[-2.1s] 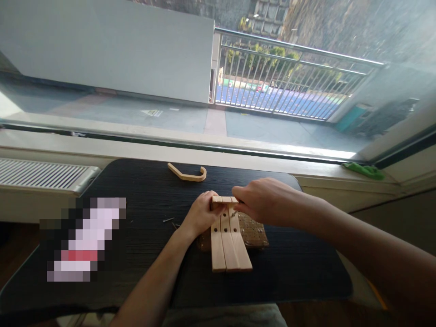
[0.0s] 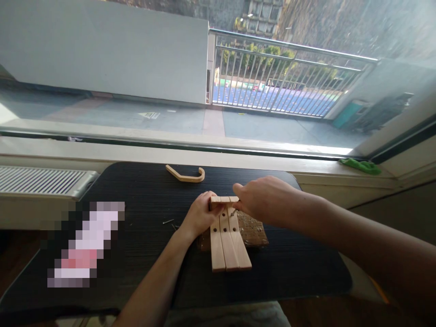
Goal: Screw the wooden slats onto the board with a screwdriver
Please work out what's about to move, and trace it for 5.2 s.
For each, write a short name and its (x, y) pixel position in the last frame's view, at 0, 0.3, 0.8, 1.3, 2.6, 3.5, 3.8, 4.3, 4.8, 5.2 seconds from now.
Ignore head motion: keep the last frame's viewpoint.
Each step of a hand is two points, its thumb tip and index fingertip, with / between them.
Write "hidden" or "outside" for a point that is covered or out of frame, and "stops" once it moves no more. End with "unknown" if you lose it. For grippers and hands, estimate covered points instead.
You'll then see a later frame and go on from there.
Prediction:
right hand: (239, 201)/(243, 198) (249, 203)/(244, 206) (249, 203)/(241, 207) (248, 203)/(243, 202) (238, 206)/(248, 202) (238, 202)/(248, 204) (246, 205)/(246, 206) (251, 203)/(246, 209) (240, 207)/(240, 210) (238, 206)/(239, 209)

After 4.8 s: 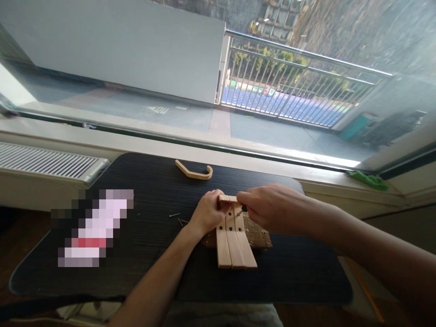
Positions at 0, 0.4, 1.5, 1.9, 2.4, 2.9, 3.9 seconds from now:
right hand: (250, 208)/(249, 211) (248, 206)/(248, 209) (244, 206)/(259, 211) (261, 204)/(253, 202) (256, 204)/(251, 207) (252, 205)/(250, 205) (242, 202)/(251, 200)

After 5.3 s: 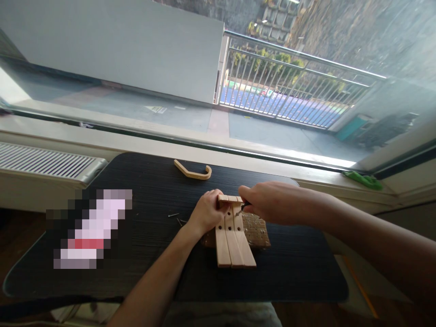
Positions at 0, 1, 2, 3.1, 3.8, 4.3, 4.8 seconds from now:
right hand: (248, 209)/(248, 204) (237, 202)/(248, 202) (257, 206)/(254, 206) (243, 207)/(241, 207) (243, 202)/(245, 206) (239, 199)/(242, 202) (251, 202)/(249, 198)

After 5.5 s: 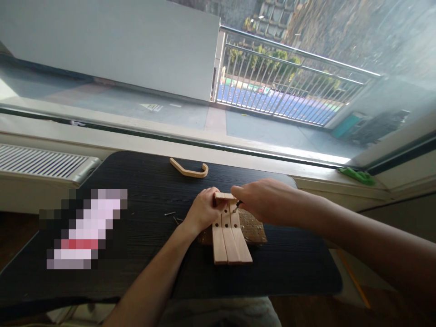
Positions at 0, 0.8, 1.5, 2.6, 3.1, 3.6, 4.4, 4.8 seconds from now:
black-handled screwdriver: (238, 203) (237, 207) (241, 202) (265, 204) (264, 210) (261, 211) (258, 207) (246, 207)
right hand: (248, 202)/(242, 203) (236, 200)/(242, 199) (243, 197)/(244, 194) (272, 202)/(269, 202) (272, 208)/(268, 208) (268, 208)/(264, 209) (265, 205)/(262, 207) (252, 206)/(252, 210)

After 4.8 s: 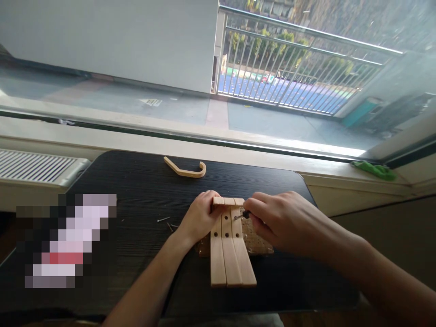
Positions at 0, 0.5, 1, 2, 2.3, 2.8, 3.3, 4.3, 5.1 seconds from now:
black-handled screwdriver: (246, 214) (239, 215) (242, 214) (242, 209) (242, 209) (244, 210) (243, 211) (243, 210) (236, 214)
right hand: (254, 214)/(254, 218) (258, 215)/(240, 216) (257, 212)/(247, 218) (244, 213)/(253, 209) (244, 209)/(251, 206) (259, 206)/(256, 211) (260, 207)/(258, 216) (244, 212)/(253, 208) (234, 203)/(246, 210)

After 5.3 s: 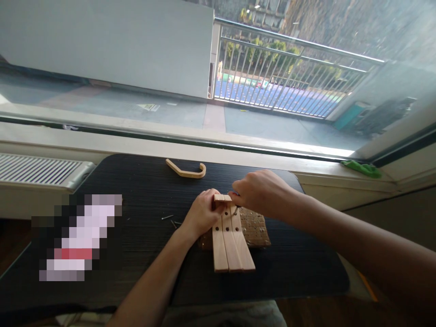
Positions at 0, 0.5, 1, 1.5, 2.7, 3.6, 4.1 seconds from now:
left hand: (223, 203)/(221, 205) (222, 204)/(221, 204) (227, 209)/(222, 199) (232, 221)/(214, 183) (221, 202)/(220, 185) (221, 202)/(221, 186) (224, 201)/(222, 188)
right hand: (236, 193)/(246, 200) (234, 189)/(247, 198) (244, 204)/(242, 203) (246, 205)/(244, 202) (246, 207)/(250, 201) (239, 206)/(254, 206) (232, 202)/(250, 205)

